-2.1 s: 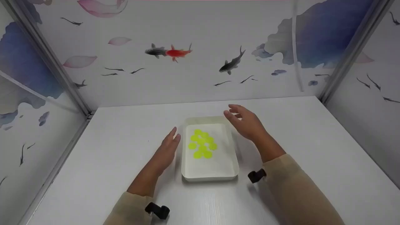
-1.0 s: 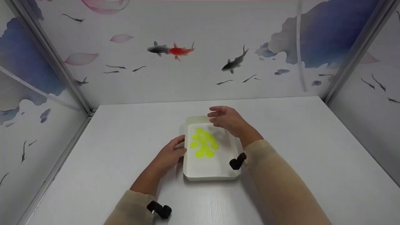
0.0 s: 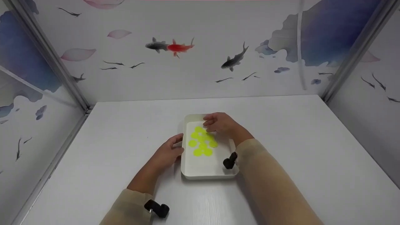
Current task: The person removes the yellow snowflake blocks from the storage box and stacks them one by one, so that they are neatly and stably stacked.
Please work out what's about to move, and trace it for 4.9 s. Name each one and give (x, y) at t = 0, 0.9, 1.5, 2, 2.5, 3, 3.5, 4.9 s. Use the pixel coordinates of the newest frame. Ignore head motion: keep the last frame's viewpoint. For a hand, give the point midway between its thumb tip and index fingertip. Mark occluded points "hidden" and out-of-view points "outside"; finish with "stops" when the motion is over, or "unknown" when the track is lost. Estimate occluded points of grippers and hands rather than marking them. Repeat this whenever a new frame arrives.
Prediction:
yellow snowflake block: (205, 133) (205, 131) (203, 127) (209, 119) (231, 120) (243, 123) (248, 129) (249, 131)
right hand: (207, 125) (208, 128) (207, 121) (214, 113) (237, 115) (248, 119) (254, 125) (253, 121)

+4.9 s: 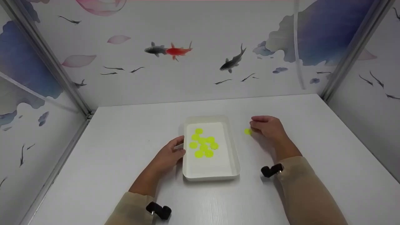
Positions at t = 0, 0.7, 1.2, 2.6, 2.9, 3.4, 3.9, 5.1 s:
yellow snowflake block: (210, 140) (210, 140) (210, 140) (210, 140) (210, 140) (210, 139) (210, 137) (205, 129)
right hand: (253, 122) (237, 120) (221, 119) (212, 134) (214, 136) (214, 138) (213, 138) (209, 126)

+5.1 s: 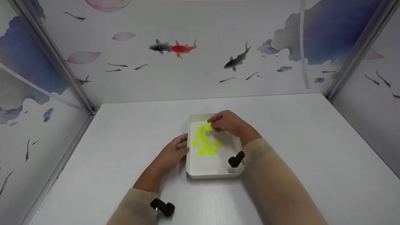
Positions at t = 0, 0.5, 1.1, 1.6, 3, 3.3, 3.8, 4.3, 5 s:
yellow snowflake block: (209, 127) (216, 121) (241, 120) (251, 122) (252, 129) stops
right hand: (212, 124) (221, 119) (245, 117) (255, 120) (258, 127) (258, 128) (259, 127) (258, 124) (241, 119)

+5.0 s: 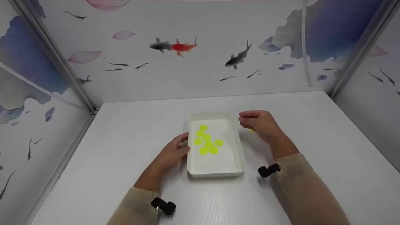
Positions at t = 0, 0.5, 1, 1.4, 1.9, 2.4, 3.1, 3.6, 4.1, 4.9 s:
yellow snowflake block: (219, 142) (219, 142) (219, 142) (219, 142) (219, 142) (219, 142) (217, 143) (215, 138) (214, 137) (214, 123)
right hand: (242, 118) (225, 118) (215, 120) (216, 131) (219, 137) (222, 140) (220, 141) (219, 139) (217, 134) (218, 121)

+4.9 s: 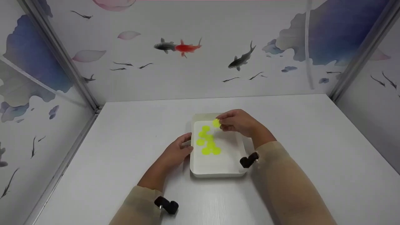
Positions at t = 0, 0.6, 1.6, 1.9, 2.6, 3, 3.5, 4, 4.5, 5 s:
yellow snowflake block: (217, 123) (235, 121) (257, 125) (257, 127) stops
right hand: (221, 121) (240, 119) (262, 124) (263, 126) (263, 128) (262, 128) (263, 128) (263, 126) (256, 120) (240, 118)

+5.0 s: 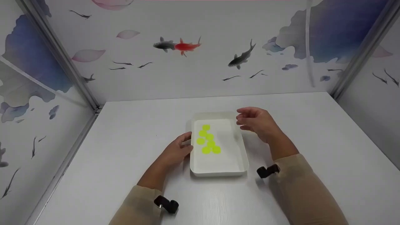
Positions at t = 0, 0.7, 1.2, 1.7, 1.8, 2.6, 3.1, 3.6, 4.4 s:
yellow snowflake block: (209, 137) (209, 137) (209, 137) (209, 137) (209, 137) (209, 137) (211, 134) (211, 134) (218, 118)
right hand: (240, 116) (214, 116) (211, 119) (212, 131) (213, 132) (213, 135) (214, 135) (214, 130) (222, 116)

